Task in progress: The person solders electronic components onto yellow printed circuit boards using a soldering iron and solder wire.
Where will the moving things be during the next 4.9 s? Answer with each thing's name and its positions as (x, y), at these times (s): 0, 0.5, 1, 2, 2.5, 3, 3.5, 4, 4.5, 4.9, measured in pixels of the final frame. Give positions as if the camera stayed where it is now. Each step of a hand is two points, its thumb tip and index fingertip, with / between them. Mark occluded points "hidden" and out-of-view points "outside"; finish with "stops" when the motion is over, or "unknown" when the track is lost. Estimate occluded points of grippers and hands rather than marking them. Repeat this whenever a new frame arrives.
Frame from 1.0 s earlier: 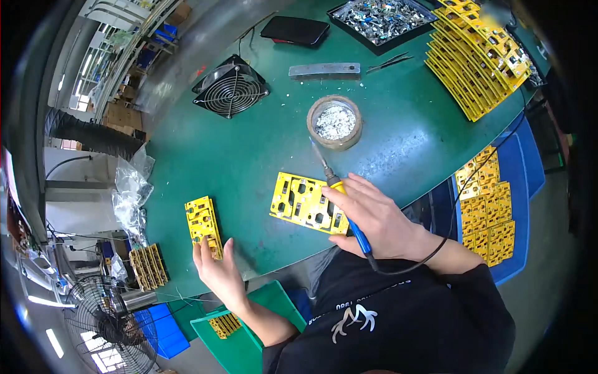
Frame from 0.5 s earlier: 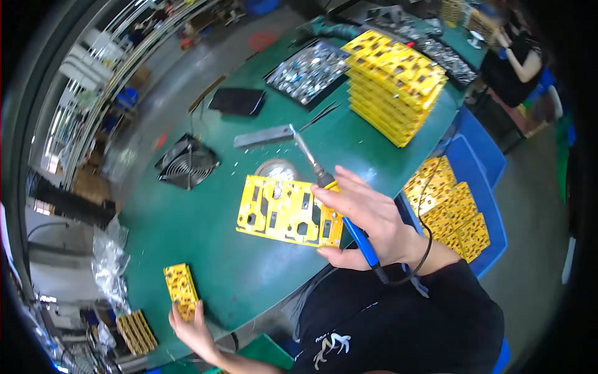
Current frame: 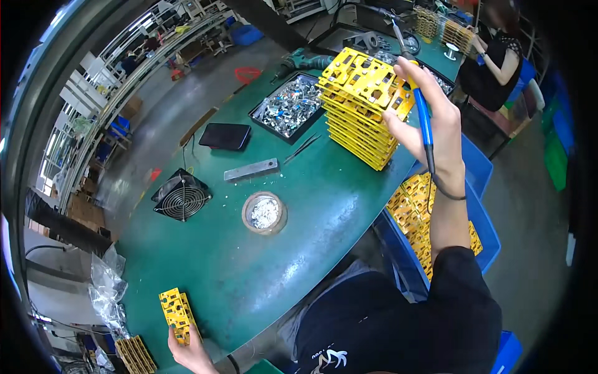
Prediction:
blue and yellow soldering iron: (418, 96) (400, 163) (292, 289) (314, 286) (311, 288) (309, 289) (309, 296) (313, 291) (311, 254) (319, 299)
yellow circuit board: (372, 81) (360, 93) stops
yellow circuit board: (178, 315) (215, 300) (255, 282) (258, 283) (258, 283) (258, 283) (258, 283) (259, 283) (245, 271) (243, 270)
left hand: (188, 328)/(169, 328) (231, 319)/(206, 314) (280, 315)/(258, 303) (260, 289)/(256, 284) (261, 290)/(256, 286) (260, 289)/(256, 283) (263, 298)/(255, 284) (264, 307)/(251, 281) (246, 284)/(238, 274) (267, 304)/(261, 298)
right hand: (393, 114)/(404, 59) (368, 183)/(376, 137) (288, 301)/(271, 283) (299, 288)/(287, 276) (294, 292)/(283, 283) (292, 293)/(282, 283) (293, 298)/(283, 289) (295, 291)/(286, 282) (296, 254)/(287, 240) (302, 300)/(293, 294)

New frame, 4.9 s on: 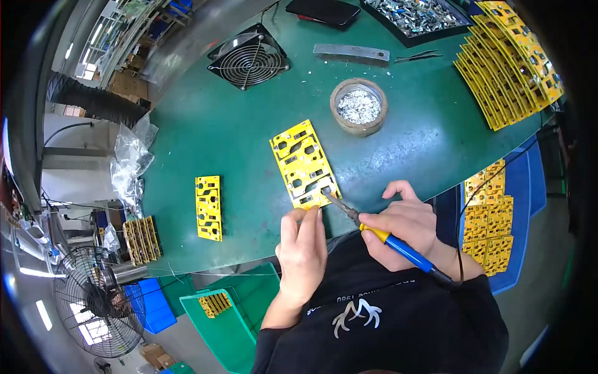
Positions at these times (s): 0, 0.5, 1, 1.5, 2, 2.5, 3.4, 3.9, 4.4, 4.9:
blue and yellow soldering iron: (388, 238) (384, 237) (382, 238) (385, 241) (381, 237) (400, 194) (404, 197) (401, 212) (382, 228) (381, 226)
yellow circuit board: (306, 165) (305, 166) (305, 165) (305, 165) (304, 165) (317, 192) (304, 197) (318, 192) stops
left hand: (318, 217)/(315, 208) (321, 215)/(318, 205) (314, 216)/(313, 200) (306, 230)/(313, 197) (305, 230)/(312, 196) (342, 229)/(346, 216) (280, 205)/(273, 198) (296, 210)/(292, 210) (321, 201)/(317, 189) (320, 201)/(317, 189)
right hand: (366, 231)/(364, 221) (362, 231)/(360, 221) (360, 231)/(357, 223) (365, 234)/(361, 224) (359, 230)/(356, 221) (380, 184)/(385, 161) (385, 189)/(388, 168) (379, 202)/(381, 184) (361, 221)/(360, 209) (358, 220)/(358, 208)

